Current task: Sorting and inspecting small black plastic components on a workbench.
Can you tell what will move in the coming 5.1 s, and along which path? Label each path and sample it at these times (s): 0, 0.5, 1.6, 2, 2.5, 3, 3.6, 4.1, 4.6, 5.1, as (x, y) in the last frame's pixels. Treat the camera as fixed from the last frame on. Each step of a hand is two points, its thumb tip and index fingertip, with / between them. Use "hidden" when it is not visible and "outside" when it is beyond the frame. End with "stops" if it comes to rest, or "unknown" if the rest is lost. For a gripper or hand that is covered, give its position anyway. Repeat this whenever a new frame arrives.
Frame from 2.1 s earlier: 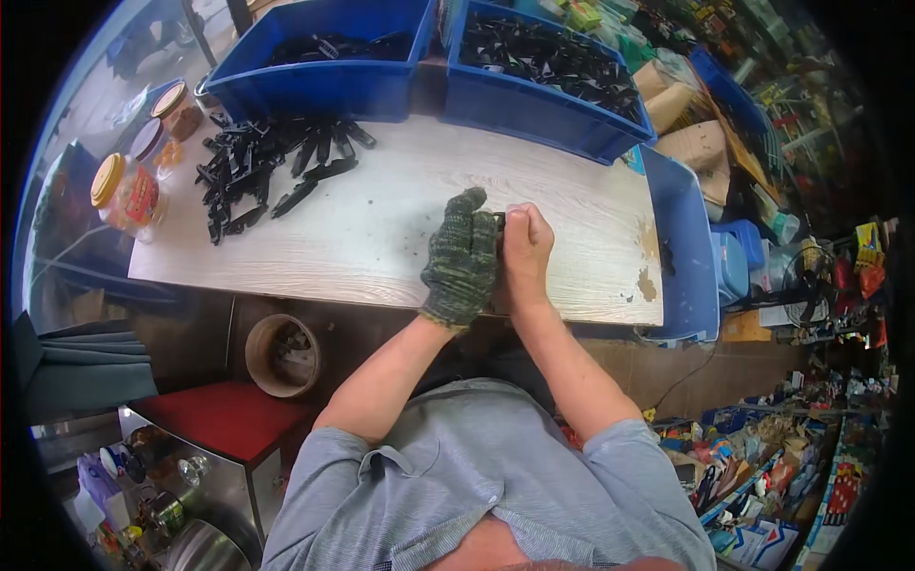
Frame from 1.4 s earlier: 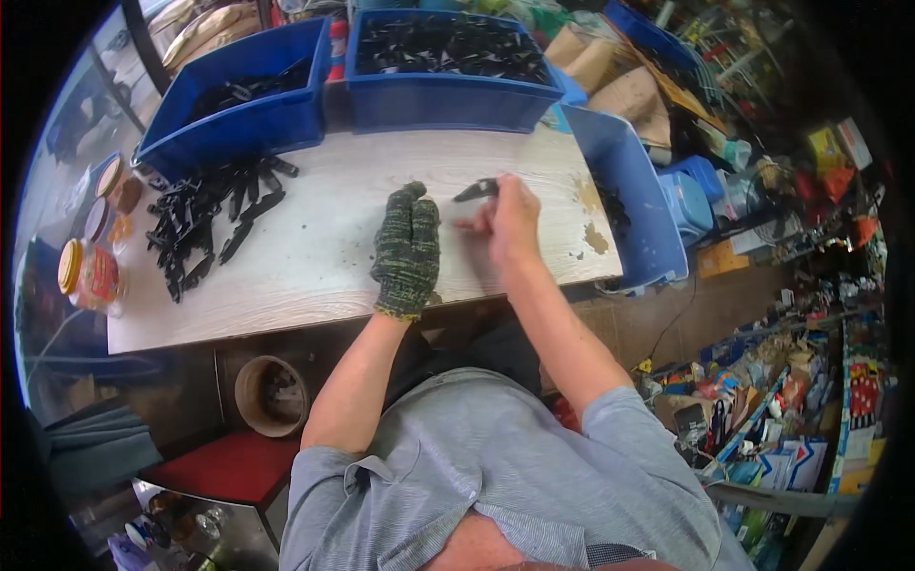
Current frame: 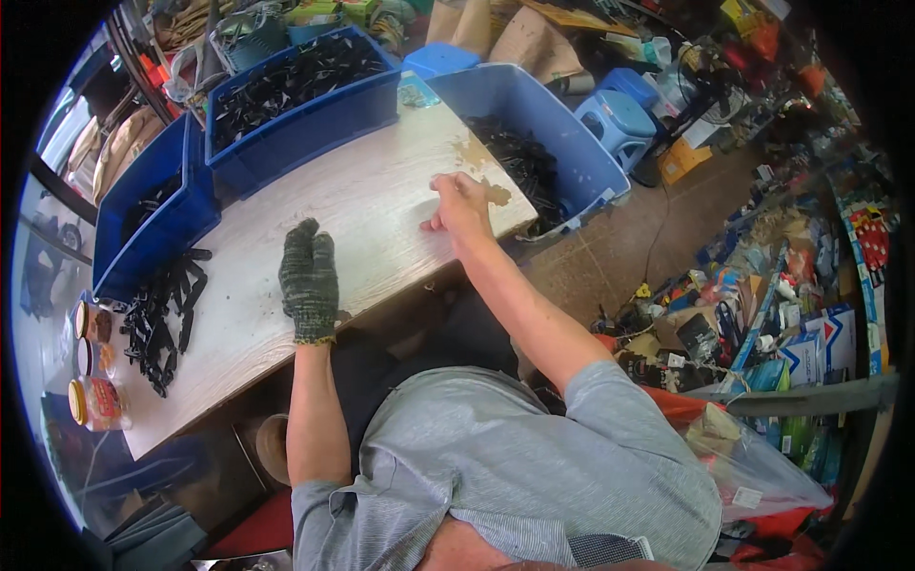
left hand: (323, 238)/(315, 225) (274, 174)/(246, 154) (258, 110)/(260, 83) (262, 111)/(263, 78) (269, 108)/(267, 80) (272, 104)/(268, 79) (278, 104)/(269, 88) (281, 91)/(270, 82) (281, 92)/(273, 84) (275, 76)/(265, 69)
right hand: (438, 178)/(432, 185) (439, 138)/(434, 147) (415, 136)/(416, 146) (415, 136)/(416, 147) (421, 137)/(421, 147) (420, 136)/(420, 145) (424, 134)/(424, 145) (432, 135)/(431, 142) stops

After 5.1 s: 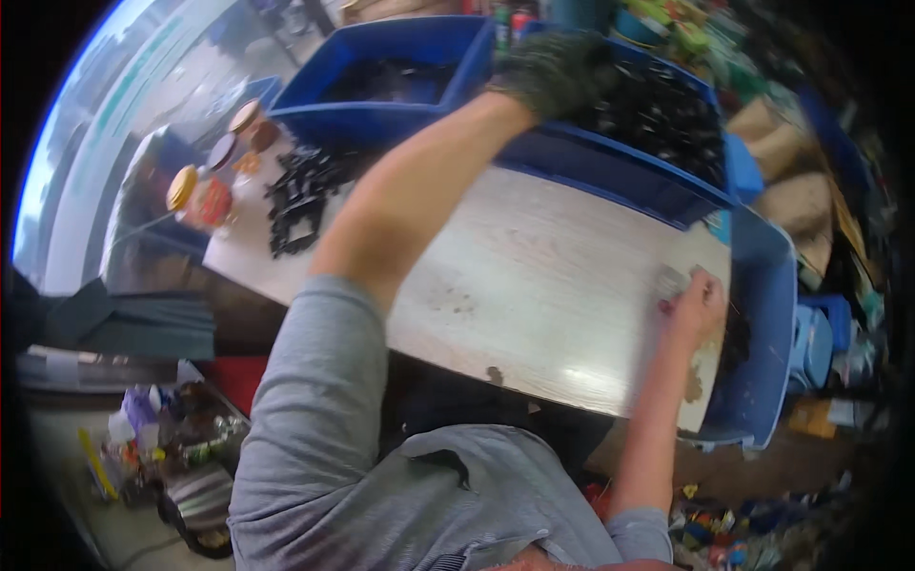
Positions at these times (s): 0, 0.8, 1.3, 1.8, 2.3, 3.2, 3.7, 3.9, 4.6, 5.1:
handful of small black plastic parts: (598, 74) (584, 222) (597, 227) (558, 218) (558, 218) (558, 218) (558, 218) (558, 218) (558, 218) hidden
handful of small black plastic parts: hidden hidden hidden hidden hidden hidden hidden hidden (591, 58) (576, 209)
left hand: (613, 75)/(603, 54) (588, 228)/(595, 201) (590, 209)/(602, 180) (670, 137)/(667, 86) (646, 117)/(635, 80) (654, 119)/(642, 93) (655, 116)/(639, 89) (649, 109)/(638, 88) (616, 54)/(607, 33) (592, 215)/(606, 189)

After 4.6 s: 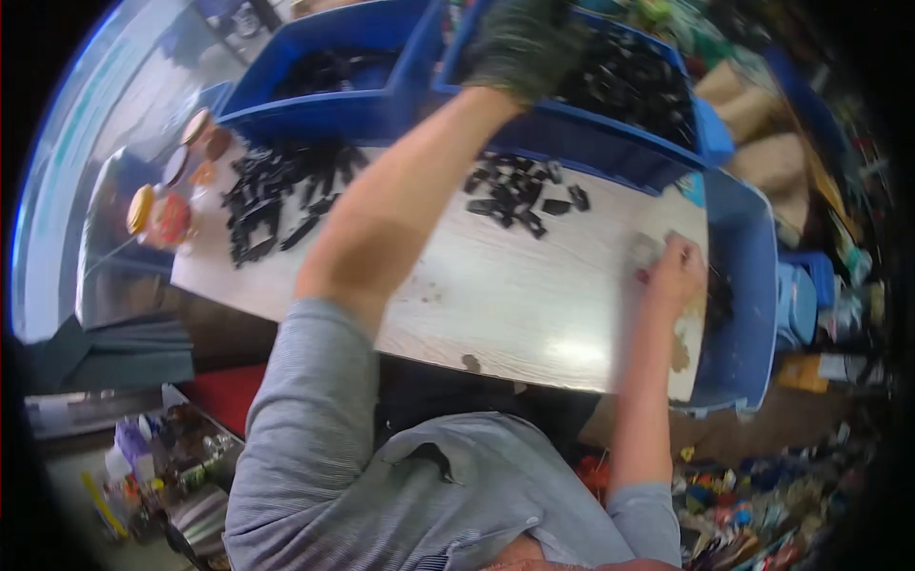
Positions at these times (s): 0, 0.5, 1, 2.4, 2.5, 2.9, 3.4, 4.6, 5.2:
handful of small black plastic parts: (558, 31) (549, 184) (563, 190) hidden hidden hidden hidden hidden hidden
handful of small black plastic parts: hidden hidden hidden hidden hidden hidden (623, 79) (561, 210) hidden
left hand: (584, 26)/(574, 5) (567, 190)/(580, 163) (577, 183)/(588, 164) (654, 115)/(664, 93) (653, 115)/(664, 93) (643, 105)/(646, 83) (631, 76)/(631, 55) (573, 202)/(590, 172) (638, 80)/(632, 38)

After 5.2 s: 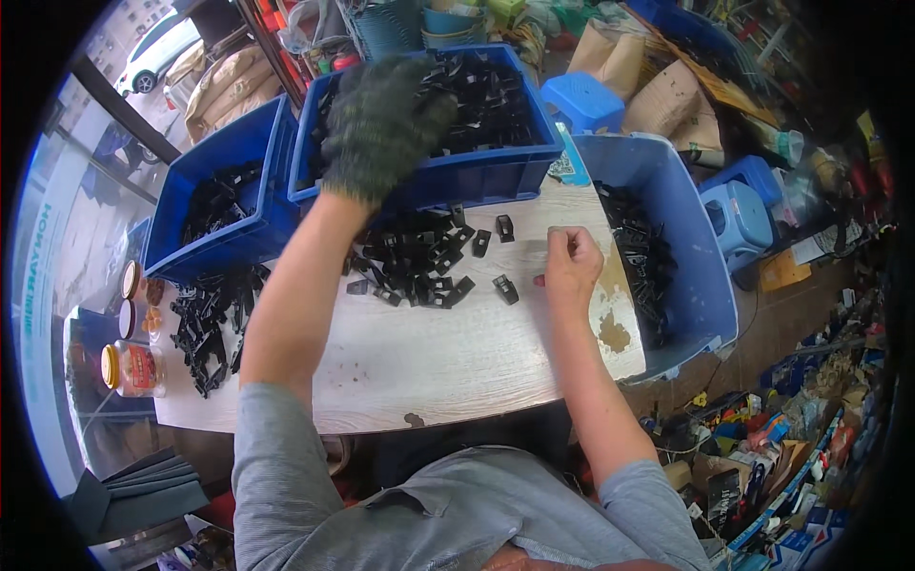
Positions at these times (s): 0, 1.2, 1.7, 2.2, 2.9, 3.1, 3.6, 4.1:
handful of small black plastic parts: hidden hidden hidden hidden hidden hidden (424, 97) (398, 107)
left hand: (446, 102)/(426, 63) (461, 98)/(447, 80) (455, 104)/(454, 83) (458, 111)/(451, 80) (449, 116)/(440, 97) (454, 126)/(445, 97) (442, 101)/(435, 73) (421, 112)/(420, 81)

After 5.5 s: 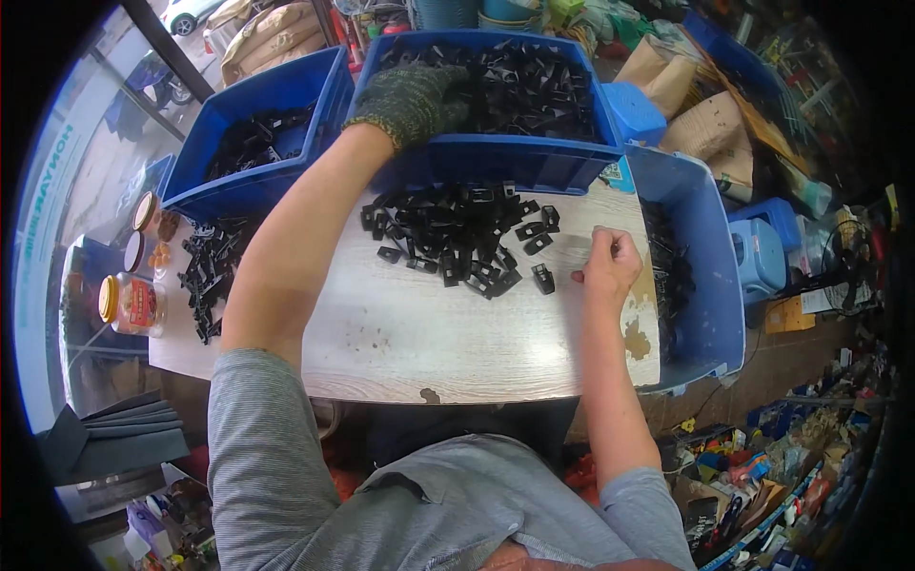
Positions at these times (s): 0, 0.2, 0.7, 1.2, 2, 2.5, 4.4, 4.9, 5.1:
handful of small black plastic parts: hidden hidden hidden (466, 87) (438, 58) (496, 213) hidden hidden hidden
left hand: (468, 109)/(460, 71) (466, 112)/(461, 65) (470, 109)/(478, 77) (465, 108)/(474, 79) (455, 64)/(453, 41) (508, 215)/(517, 190) unknown

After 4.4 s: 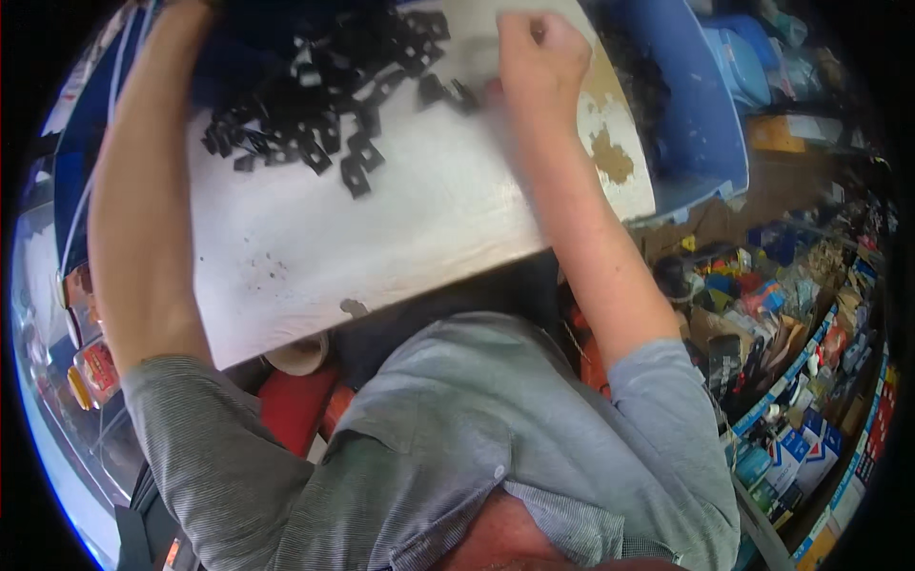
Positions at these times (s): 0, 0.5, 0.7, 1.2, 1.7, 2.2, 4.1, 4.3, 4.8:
right hand: (510, 12)/(509, 26) (507, 26)/(507, 39) (507, 26)/(507, 39) (509, 28)/(508, 42) (511, 28)/(510, 42) (512, 26)/(509, 43) (527, 34)/(521, 44) (522, 28)/(518, 39) (529, 26)/(525, 38)

